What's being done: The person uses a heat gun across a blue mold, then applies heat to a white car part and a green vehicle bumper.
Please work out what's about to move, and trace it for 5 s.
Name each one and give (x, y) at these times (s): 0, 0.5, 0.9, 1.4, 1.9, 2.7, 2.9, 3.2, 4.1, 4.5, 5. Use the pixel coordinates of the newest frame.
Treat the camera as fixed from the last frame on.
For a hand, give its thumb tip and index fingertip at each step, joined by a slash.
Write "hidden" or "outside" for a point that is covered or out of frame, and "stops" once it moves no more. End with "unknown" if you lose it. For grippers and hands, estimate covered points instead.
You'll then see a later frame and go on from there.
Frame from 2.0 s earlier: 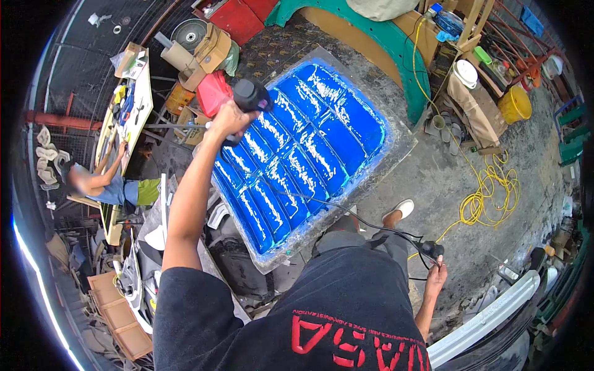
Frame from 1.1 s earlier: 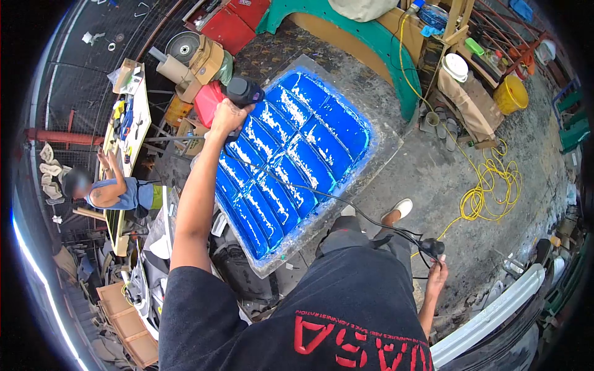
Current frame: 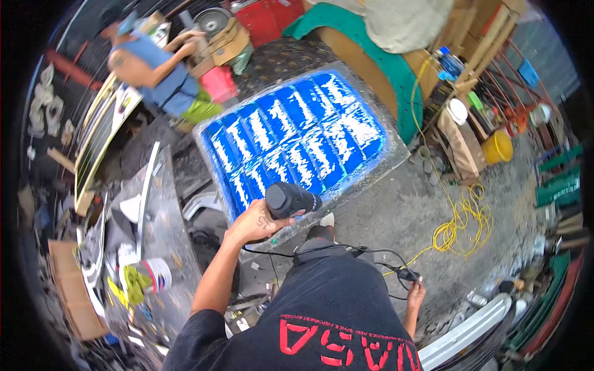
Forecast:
black heat gun: (289, 201) (214, 259) (205, 242) (184, 171) (182, 152) (186, 160) (181, 134) (213, 162) (236, 151) (253, 121) (237, 92)
black power cord with plug and socket: (408, 275) (390, 277) (383, 280) (361, 291) (328, 287) (339, 298) (347, 301) (355, 302) (411, 285) (410, 262) (405, 239)
left hand: (293, 220)/(293, 207) (223, 276)/(217, 271) (215, 260)/(208, 254) (190, 187)/(181, 193) (185, 169)/(185, 163) (186, 177)/(185, 172) (185, 149)/(181, 145) (215, 180)/(216, 167) (241, 169)/(231, 171) (253, 137)/(246, 138) (245, 109)/(238, 112)
right hand: (421, 278)/(411, 284) (399, 278)/(392, 285) (394, 282)/(386, 288) (370, 299)/(362, 303) (336, 298)/(329, 302) (345, 308)/(339, 309) (349, 314)/(349, 310) (359, 315)/(355, 314) (418, 291)/(411, 299) (413, 271)/(409, 277) (411, 247)/(408, 255)

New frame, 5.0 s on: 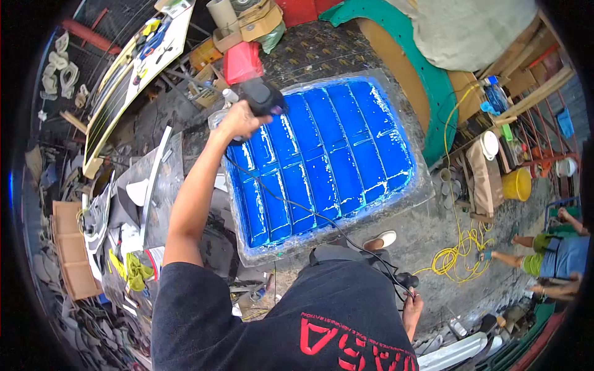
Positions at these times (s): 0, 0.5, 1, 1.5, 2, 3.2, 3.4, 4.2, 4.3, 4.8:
black heat gun: (261, 98) (250, 101) (237, 131) (204, 174) (197, 165) (189, 183) (204, 212) (199, 171) (195, 171) (186, 180)
black power cord with plug and socket: (407, 280) (405, 283) (399, 286) (379, 283) (361, 286) (366, 294) (375, 291) (384, 300) (380, 299) (379, 293)
left hand: (267, 121)/(259, 121) (260, 116)/(251, 111) (245, 149)/(237, 139) (211, 191)/(198, 190) (194, 192)/(187, 182) (192, 198)/(187, 190) (205, 234)/(207, 222) (203, 190)/(197, 181) (198, 189)/(190, 184) (193, 198)/(183, 198)
right hand: (411, 289)/(405, 295) (408, 292)/(403, 297) (404, 294)/(398, 301) (389, 290)/(384, 295) (359, 292)/(357, 293) (375, 302)/(369, 305) (383, 298)/(379, 300) (390, 312)/(389, 308) (388, 310)/(390, 306) (390, 302)/(390, 298)

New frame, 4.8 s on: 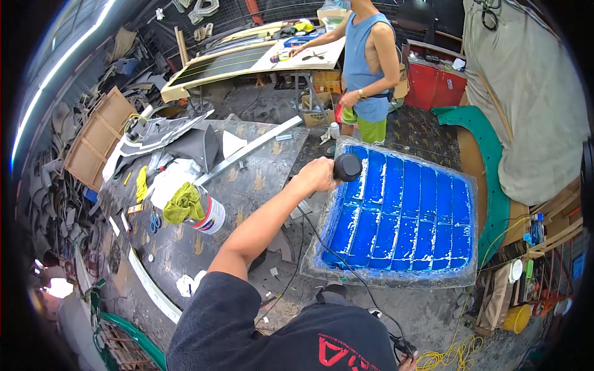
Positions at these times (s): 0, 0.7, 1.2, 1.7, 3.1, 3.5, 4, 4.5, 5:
black heat gun: (346, 168) (335, 195) (308, 175) (330, 151) (352, 153) (363, 130) (404, 142) (454, 161) (403, 132)
black power cord with plug and socket: (404, 346) (405, 335) (405, 327) (396, 338) (391, 351) (384, 343) (383, 363) outside (387, 356)
left hand: (341, 185)/(328, 178) (324, 212)/(316, 204) (298, 193)/(292, 185) (325, 167)/(319, 159) (344, 170)/(337, 165) (362, 144)/(349, 142) (400, 157)/(388, 154) (449, 176)/(436, 173) (401, 144)/(389, 139)
right hand: (411, 355)/(410, 354) (412, 323)/(407, 326) (416, 329)/(409, 333) (406, 345)/(394, 348) (397, 362)/(383, 364) (390, 356)/(377, 358) outside outside (389, 367)/(377, 367)

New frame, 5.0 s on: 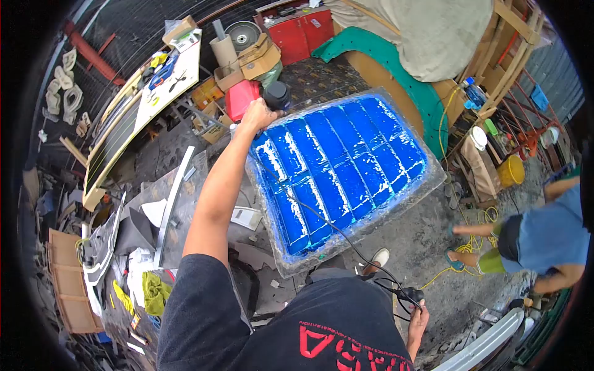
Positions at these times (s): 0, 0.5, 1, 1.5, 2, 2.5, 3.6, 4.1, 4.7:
black heat gun: (276, 96) (258, 113) (293, 110) (303, 152) (304, 125) (328, 137) (366, 109) (403, 117) (406, 121)
black power cord with plug and socket: (412, 295) (409, 288) (437, 279) (456, 266) (443, 264) (446, 259) (457, 268) (464, 277) (472, 288)
left hand: (280, 108)/(267, 112) (264, 129)/(251, 136) (300, 129)/(291, 124) (316, 169)/(303, 172) (313, 143)/(303, 143) (331, 156)/(323, 151) (367, 128)/(361, 116) (403, 136)/(395, 128) (409, 142)/(401, 137)
right hand: (422, 303)/(411, 309) (422, 295)/(410, 302) (446, 284)/(436, 292) (467, 267)/(457, 276) (454, 266)/(444, 274) (456, 261)/(446, 269) (464, 271)/(454, 278) (471, 283)/(462, 287) (480, 293)/(469, 297)

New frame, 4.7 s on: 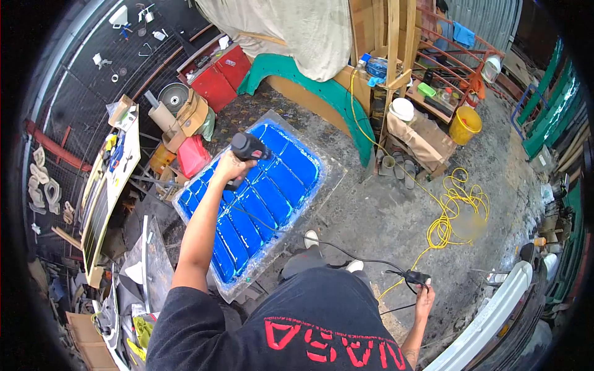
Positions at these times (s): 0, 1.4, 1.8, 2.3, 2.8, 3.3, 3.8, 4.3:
black heat gun: (247, 148) (237, 124) (231, 115) (236, 115) (233, 125) (237, 126) (248, 133) (252, 131)
black power cord with plug and socket: (417, 277) (408, 229) (408, 235) (405, 233) (400, 227) stops
left hand: (255, 165)/(250, 163) (242, 136)/(237, 136) (238, 126)/(232, 124) (241, 124)/(235, 120) (236, 137)/(228, 136) (237, 141)/(234, 138) (246, 147)/(243, 145) (251, 145)/(251, 137)
right hand: (428, 282)/(418, 288) (420, 231)/(412, 242) (421, 237)/(412, 247) (415, 237)/(408, 247) (411, 231)/(403, 239) stops

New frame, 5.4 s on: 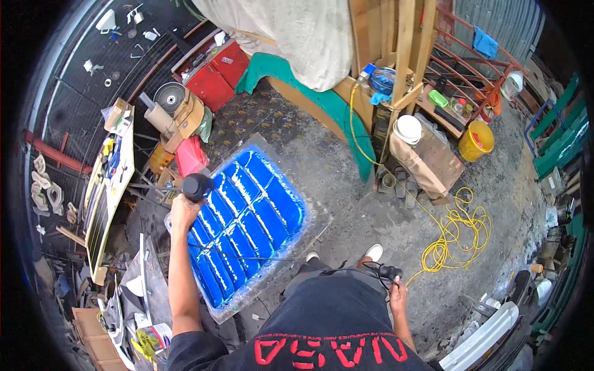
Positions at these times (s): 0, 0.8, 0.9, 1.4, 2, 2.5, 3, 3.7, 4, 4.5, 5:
black heat gun: (197, 187) (205, 206) (207, 201) (224, 187) (228, 209) (218, 181) (207, 188) (211, 223) (187, 195) (199, 243) (172, 215)
black power cord with plug and socket: (390, 273) (357, 297) (362, 301) (362, 305) (363, 305) (369, 304) (350, 301) (354, 301) (355, 300) (347, 298) (340, 305)
left hand: (204, 202)/(195, 196) (203, 224)/(203, 217) (206, 218)/(206, 212) (226, 204)/(225, 199) (227, 228)/(225, 224) (219, 195)/(210, 198) (205, 205)/(200, 202) (209, 238)/(209, 233) (189, 208)/(181, 206) (198, 257)/(194, 255) (173, 225)/(167, 222)
right hand: (396, 281)/(390, 286) (374, 305)/(363, 308) (376, 309)/(365, 312) (380, 314)/(368, 317) (380, 313)/(369, 316) (385, 316)/(374, 319) (366, 311)/(355, 316) (370, 311)/(359, 316) (369, 308)/(360, 317) (362, 306)/(354, 311) (351, 317)/(348, 326)

